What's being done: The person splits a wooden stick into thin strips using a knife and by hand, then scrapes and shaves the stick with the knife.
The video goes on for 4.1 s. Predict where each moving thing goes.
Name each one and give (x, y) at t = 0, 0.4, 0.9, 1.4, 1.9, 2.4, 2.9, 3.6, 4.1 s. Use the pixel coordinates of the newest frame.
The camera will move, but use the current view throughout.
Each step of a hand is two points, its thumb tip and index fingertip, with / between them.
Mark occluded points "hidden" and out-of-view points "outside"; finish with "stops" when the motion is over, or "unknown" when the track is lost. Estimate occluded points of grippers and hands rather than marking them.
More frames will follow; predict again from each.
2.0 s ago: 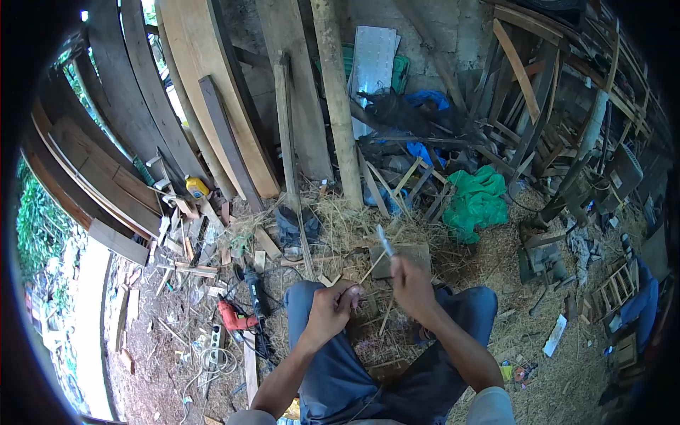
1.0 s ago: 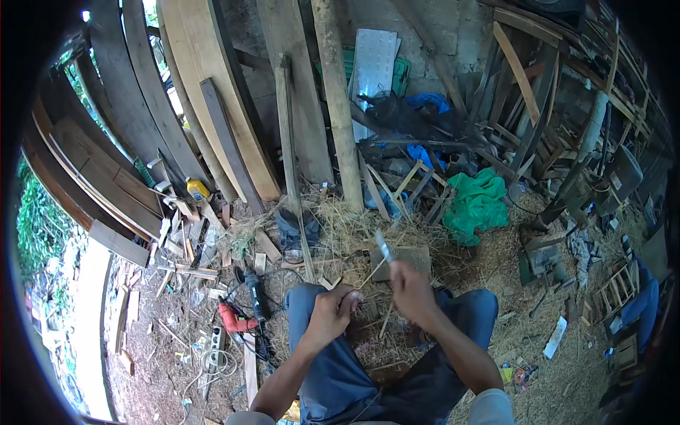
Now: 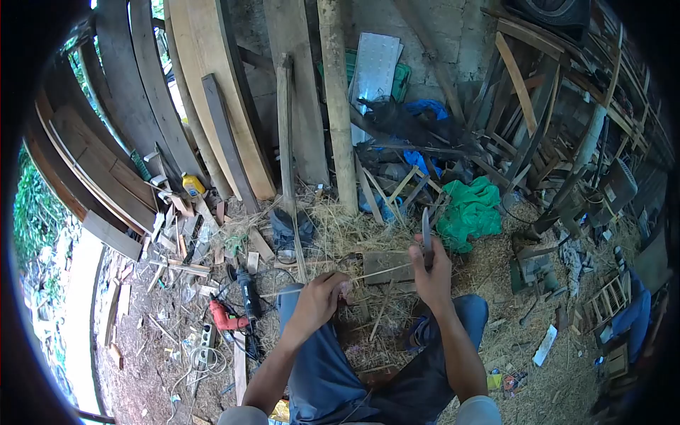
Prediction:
thin wooden stick: (346, 280) (336, 227) (341, 207) (406, 209) (417, 224) (406, 233) (388, 242) (393, 206) (419, 216)
knife with black handle: (427, 244) (414, 261) (384, 280) (393, 275) (413, 264) (413, 248) (435, 230) (404, 267) (390, 280)
left hand: (339, 285)/(345, 280) (328, 241)/(334, 227) (359, 253)/(360, 244) (381, 280)/(389, 279) (394, 295)/(399, 280) (380, 300)/(387, 286) (359, 318)/(367, 305) (373, 281)/(375, 264) (392, 288)/(398, 280)
right hand: (417, 248)/(417, 245) (398, 261)/(396, 263) (374, 276)/(371, 279) (393, 277)/(397, 275) (417, 258)/(417, 259) (416, 245)/(418, 248) (433, 233)/(440, 241) (403, 260)/(411, 269) (389, 278)/(397, 273)

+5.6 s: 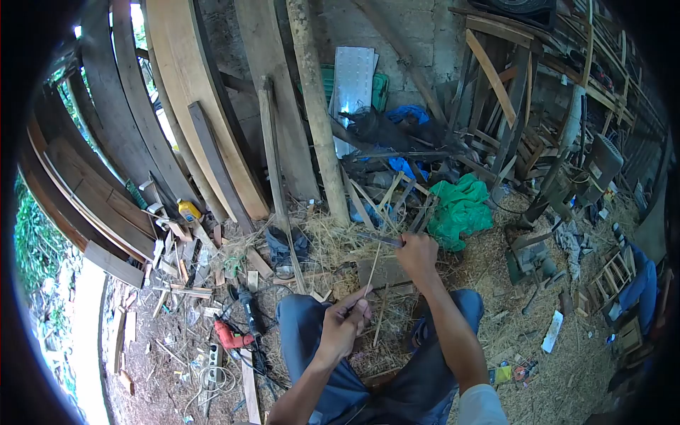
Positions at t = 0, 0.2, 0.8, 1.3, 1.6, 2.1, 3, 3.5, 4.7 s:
thin wooden stick: (380, 239) (378, 236) (383, 250) (392, 264) (371, 294) (374, 293) (367, 290) stops
knife with black handle: (398, 243) (378, 265) (402, 238) (425, 236) (413, 245) (415, 245) (376, 281) (382, 271) (383, 277)
left hand: (366, 300)/(369, 285) (363, 302)/(367, 287) (358, 314)/(363, 303) (362, 324)/(369, 319) (369, 297)/(375, 300) (368, 301)/(379, 292) (364, 294)/(371, 284) stops
right hand: (399, 244)/(402, 244) (390, 253)/(392, 251) (397, 238)/(401, 241) (399, 241)/(397, 246) (381, 257)/(385, 261) (386, 253)/(387, 262) (382, 269)/(386, 273) (387, 266)/(391, 266) (384, 273)/(388, 272)

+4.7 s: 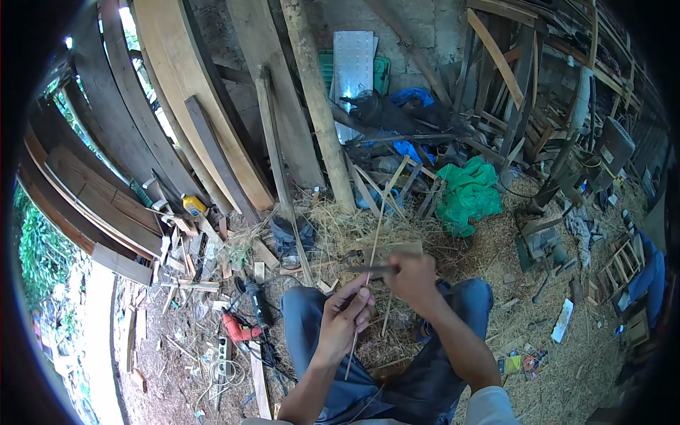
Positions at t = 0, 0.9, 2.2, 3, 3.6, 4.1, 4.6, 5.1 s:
thin wooden stick: (368, 282) (367, 285) (350, 286) (339, 301) (348, 339) (333, 350) (346, 342) (341, 341)
knife with black handle: (387, 269) (377, 278) (421, 225) (400, 260) (350, 340) (400, 274) (362, 326) (372, 315)
left hand: (365, 292)/(369, 275) (363, 298)/(366, 281) (348, 308)/(350, 297) (340, 307)/(345, 292) (342, 350)/(345, 344) (332, 355)/(336, 350) (340, 352)/(343, 345) (336, 348)/(344, 347)
right hand: (388, 264)/(392, 263) (381, 269)/(385, 267) (410, 226)/(407, 232) (397, 240)/(389, 238) (350, 339)/(343, 335) (392, 286)/(391, 285) (363, 322)/(359, 324) (372, 317)/(367, 305)

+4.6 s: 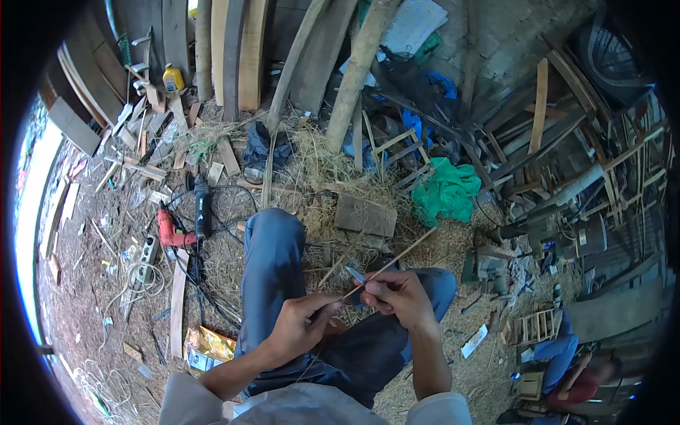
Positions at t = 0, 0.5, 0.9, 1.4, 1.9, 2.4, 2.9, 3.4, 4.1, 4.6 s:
thin wooden stick: (344, 296) (333, 293) (344, 296) (347, 284) (345, 291) (330, 291) (347, 273) (350, 281) (322, 282) (356, 280)
knife with black handle: (368, 284) (382, 275) (371, 277) (358, 279) (379, 268) (430, 234) (355, 272) (370, 274) (446, 230) (363, 282)
left hand: (335, 306)/(339, 299) (327, 300)/(333, 299) (338, 304)/(343, 301) (338, 293)/(341, 290) (338, 300)/(342, 294) (321, 297)/(326, 294) (340, 279)/(344, 285) (344, 291)/(347, 287) (315, 292)/(318, 292) (347, 290)/(349, 294)
right hand: (372, 280)/(363, 280) (384, 277)/(377, 261) (379, 276)/(371, 271) (362, 278)/(352, 273) (382, 267)/(375, 270) (427, 237)/(423, 238) (358, 274)/(349, 267) (372, 276)/(365, 270) (449, 229)/(443, 224) (363, 283)/(352, 275)

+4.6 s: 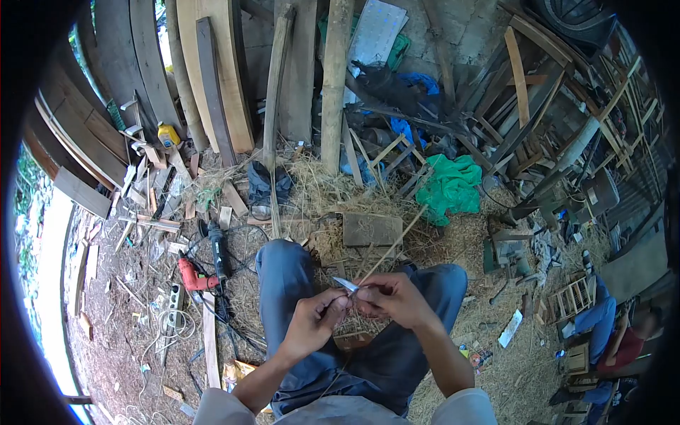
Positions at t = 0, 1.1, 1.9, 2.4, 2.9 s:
thin wooden stick: (353, 290) (349, 294) (336, 290) (347, 289) (354, 285)
knife with black handle: (359, 291) (358, 289) (424, 233) (398, 221) (403, 229)
left hand: (345, 300)/(350, 305) (342, 301)/(347, 307) (331, 299)/(333, 302) (334, 306)/(340, 314) (346, 293)/(350, 281)
right hand: (359, 292)/(349, 287) (359, 290)/(352, 289) (424, 230)/(416, 227) (402, 219)/(388, 219) (404, 228)/(394, 228)

